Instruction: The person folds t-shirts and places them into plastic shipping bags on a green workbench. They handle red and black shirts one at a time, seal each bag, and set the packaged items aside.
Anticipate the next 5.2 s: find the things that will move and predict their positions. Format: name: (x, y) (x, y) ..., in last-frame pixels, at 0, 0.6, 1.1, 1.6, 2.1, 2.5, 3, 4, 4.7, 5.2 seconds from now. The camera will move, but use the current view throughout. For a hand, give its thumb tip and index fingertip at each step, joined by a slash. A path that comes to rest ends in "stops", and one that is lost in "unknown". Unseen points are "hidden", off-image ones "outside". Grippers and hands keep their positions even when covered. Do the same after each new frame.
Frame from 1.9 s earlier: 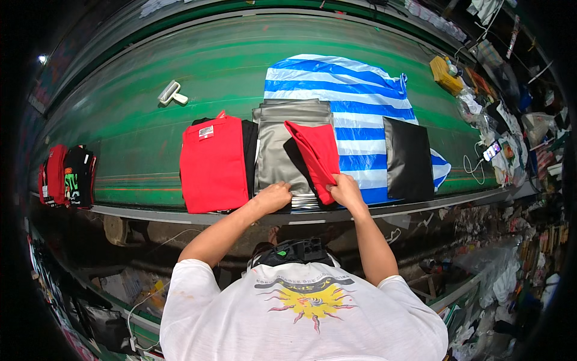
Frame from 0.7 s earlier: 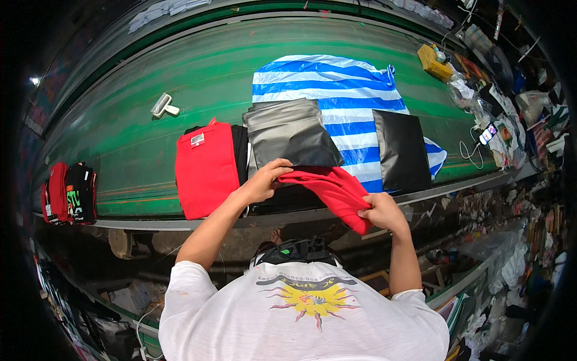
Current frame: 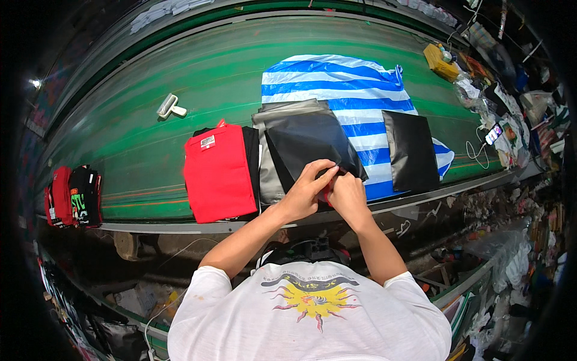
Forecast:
dark gray plastic mailer bag: (312, 153) (309, 162) (306, 161) (307, 161) (310, 159) (310, 161) (326, 154) (412, 152) stops
left hand: (313, 193)/(339, 168) (290, 205)/(292, 194) (349, 203)/(349, 196) (349, 198)/(346, 196) (286, 216)/(285, 213) (283, 203)/(274, 187) (313, 182)/(311, 155) (348, 186)/(344, 171) (221, 213)/(208, 217) (217, 198)/(216, 197)
right hand: (332, 186)/(335, 184) (347, 189)/(355, 192) (353, 190)/(350, 188) (353, 189)/(351, 179) (360, 186)/(364, 175) (354, 184)/(358, 176) (362, 168)/(358, 156) (413, 172)/(414, 167) (334, 177)/(333, 174) (271, 184)/(267, 187)

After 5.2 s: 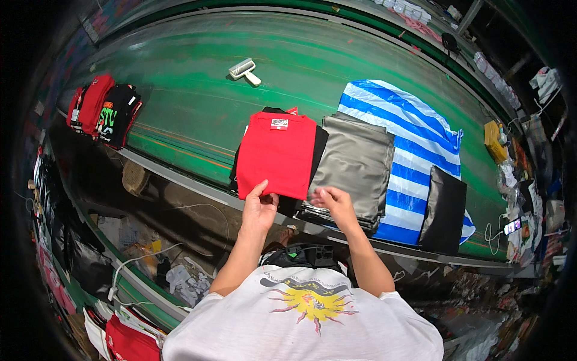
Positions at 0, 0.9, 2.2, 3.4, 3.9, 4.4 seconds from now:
red folded t-shirt: (277, 155) (337, 185) (368, 184) stops
left hand: (264, 180)/(262, 178) (273, 170)/(290, 142) (356, 209)/(355, 198) (328, 228)/(338, 223) (329, 221)/(332, 219) (329, 222)/(335, 217)
right hand: (322, 190)/(315, 190) (381, 198)/(383, 176) (364, 221)/(372, 208) stops

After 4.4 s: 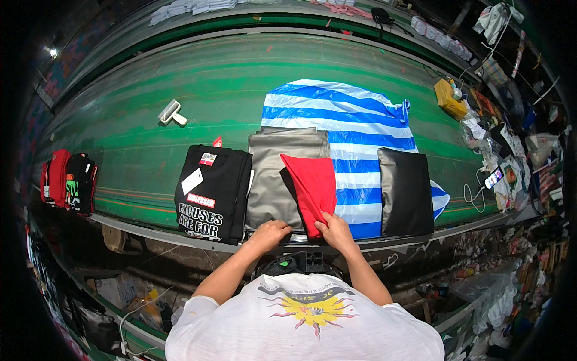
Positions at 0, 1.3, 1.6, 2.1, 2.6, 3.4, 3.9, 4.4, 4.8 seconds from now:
red folded t-shirt: (313, 190) (366, 197) (364, 200) (353, 203) (349, 205) (317, 178) (318, 195) (342, 233) (350, 225)
dark gray plastic mailer bag: (275, 182) (275, 182) (275, 182) (275, 182) (275, 182) (289, 196) (291, 194) (320, 188) (375, 219)
left hand: (282, 237)/(288, 231) (276, 228)/(284, 223) (280, 229)/(282, 224) (295, 229)/(295, 225) (311, 228)/(310, 223) (297, 223)/(302, 217) (269, 222)/(280, 207) (292, 223)/(304, 200) (326, 231)/(350, 208)
right hand: (316, 223)/(323, 213) (369, 235)/(372, 226) (367, 238)/(371, 229) (359, 239)/(362, 230) (355, 240)/(358, 232) (329, 206)/(328, 199) (359, 235)/(353, 224) (367, 256)/(363, 245) (354, 236)/(356, 232)

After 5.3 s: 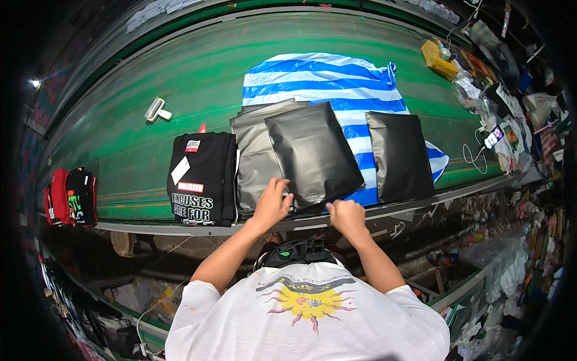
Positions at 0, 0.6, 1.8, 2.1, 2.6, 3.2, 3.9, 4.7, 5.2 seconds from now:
dark gray plastic mailer bag: (313, 154) (314, 151) (312, 160) (312, 158) (346, 147) (397, 158) (378, 151) (357, 156) (357, 156)
left hand: (293, 199)/(293, 184) (334, 195)/(333, 188) (276, 212)/(275, 206) (279, 192)/(273, 182) (323, 173)/(324, 150) (372, 175)/(359, 156) (361, 165)/(355, 149) (240, 205)/(230, 197) (203, 217)/(201, 215)
right hand: (329, 206)/(337, 209) (363, 186)/(361, 181) (357, 194)/(357, 184) (348, 181)/(351, 174) (379, 163)/(375, 152) (419, 173)/(424, 166) (401, 162)/(406, 160) (362, 177)/(365, 170) (243, 218)/(242, 213)

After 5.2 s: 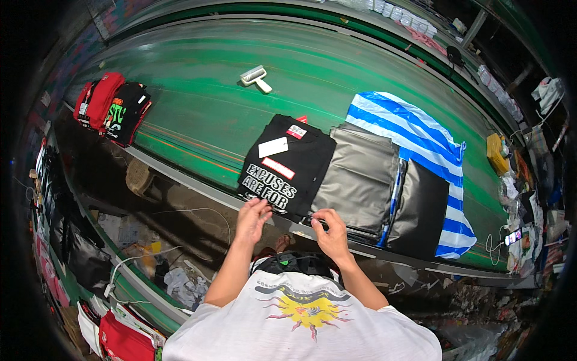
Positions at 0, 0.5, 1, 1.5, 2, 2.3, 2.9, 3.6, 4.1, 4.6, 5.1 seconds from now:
black t-shirt with EXCUSES print: (285, 165) (285, 165) (283, 167) (281, 167) (282, 161) (281, 158) (320, 176) (359, 192) (353, 189) (359, 184) (359, 185)
left hand: (264, 201)/(258, 198) (265, 197)/(263, 200) (267, 204)/(263, 203) (267, 195)/(267, 198) (270, 175)/(271, 176) (263, 177)/(263, 168) (244, 166)/(281, 153) (332, 217)/(318, 191) (328, 210)/(329, 200) (354, 214)/(352, 205) (356, 224)/(356, 201)
right hand: (316, 221)/(317, 216) (313, 220)/(314, 217) (291, 161)/(289, 152) (291, 150)/(289, 144) (322, 176)/(321, 176) (340, 163)/(315, 172) (368, 192)/(366, 182) (378, 220)/(380, 215) (368, 223)/(368, 213) (345, 226)/(358, 215) (354, 222)/(358, 218)

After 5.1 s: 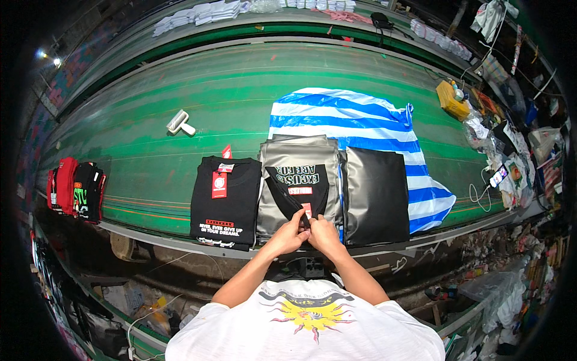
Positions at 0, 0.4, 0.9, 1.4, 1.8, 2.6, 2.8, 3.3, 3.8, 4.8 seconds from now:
black t-shirt with EXCUSES print: (298, 194) (305, 192) (313, 192) (312, 192) (311, 192) (312, 191) (312, 192) (311, 215) (321, 244) (329, 242)
dark gray plastic mailer bag: (301, 156) (301, 156) (301, 156) (301, 156) (301, 156) (301, 156) (301, 156) (296, 178) (300, 182) (312, 195)
left hand: (308, 233)/(303, 210) (294, 247)/(294, 235) (293, 246)/(295, 240) (294, 241)/(296, 236) (294, 238)/(296, 232) (292, 232)/(295, 228) (292, 235)/(295, 231) (287, 233)/(292, 222) (284, 233)/(301, 213) (310, 245)/(338, 214)
right hand: (308, 230)/(312, 225) (324, 219)/(325, 212) (325, 220)/(327, 215) (325, 220)/(327, 215) (324, 220)/(327, 214) (324, 218)/(327, 214) (324, 218)/(327, 214) (354, 251)/(348, 240) (363, 271)/(356, 261) (337, 252)/(335, 239)

